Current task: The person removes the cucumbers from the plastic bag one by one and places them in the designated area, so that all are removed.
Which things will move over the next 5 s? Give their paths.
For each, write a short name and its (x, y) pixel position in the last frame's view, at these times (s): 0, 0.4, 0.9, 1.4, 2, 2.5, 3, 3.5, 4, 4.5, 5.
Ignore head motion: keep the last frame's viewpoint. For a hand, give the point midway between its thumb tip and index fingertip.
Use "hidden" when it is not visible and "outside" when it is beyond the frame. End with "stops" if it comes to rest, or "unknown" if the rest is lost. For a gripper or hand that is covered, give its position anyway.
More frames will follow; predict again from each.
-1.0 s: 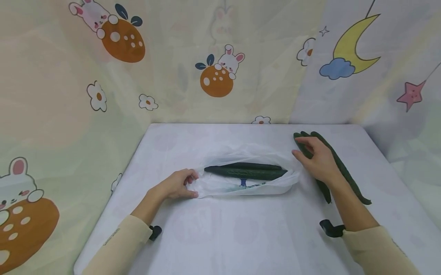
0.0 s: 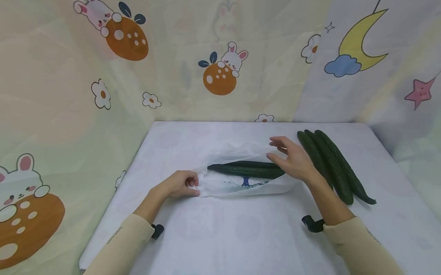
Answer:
long dark green cucumber: (249, 172) (249, 172) (249, 172) (248, 171) (248, 174) (247, 176) (243, 172) (235, 164) (232, 155) (241, 138) (265, 132)
right hand: (271, 148) (259, 156) (251, 167) (250, 170) (246, 177) (246, 177) (246, 176) (241, 168) (240, 159) (249, 142) (272, 133)

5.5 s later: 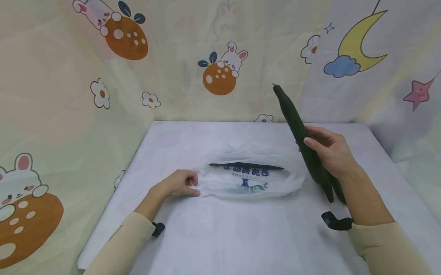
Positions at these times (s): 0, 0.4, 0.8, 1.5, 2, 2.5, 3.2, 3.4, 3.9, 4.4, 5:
long dark green cucumber: (300, 134) (327, 140) (348, 146) (361, 159) (359, 162) (350, 162) (352, 167) stops
right hand: (307, 134) (333, 139) (352, 139) (365, 147) (363, 153) (357, 157) (352, 154) (351, 151) (339, 145) (316, 142) (292, 144)

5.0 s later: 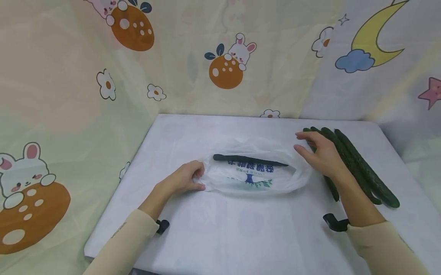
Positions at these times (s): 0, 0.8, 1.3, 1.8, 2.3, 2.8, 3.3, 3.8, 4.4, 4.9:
right hand: (299, 141) (266, 146) (254, 155) (247, 163) (244, 170) (251, 161) (256, 161) (255, 165) stops

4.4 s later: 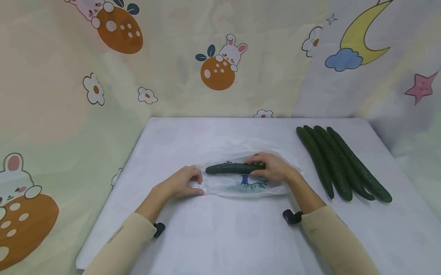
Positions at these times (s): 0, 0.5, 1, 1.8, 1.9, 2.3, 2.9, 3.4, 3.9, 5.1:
dark green cucumber: (244, 168) (240, 164) (237, 162) (245, 151) (249, 149) (274, 146) (321, 134) (355, 132) (373, 149) hidden
right hand: (249, 170) (249, 168) (247, 166) (259, 156) (263, 154) (287, 151) (332, 141) (366, 136) (387, 152) unknown

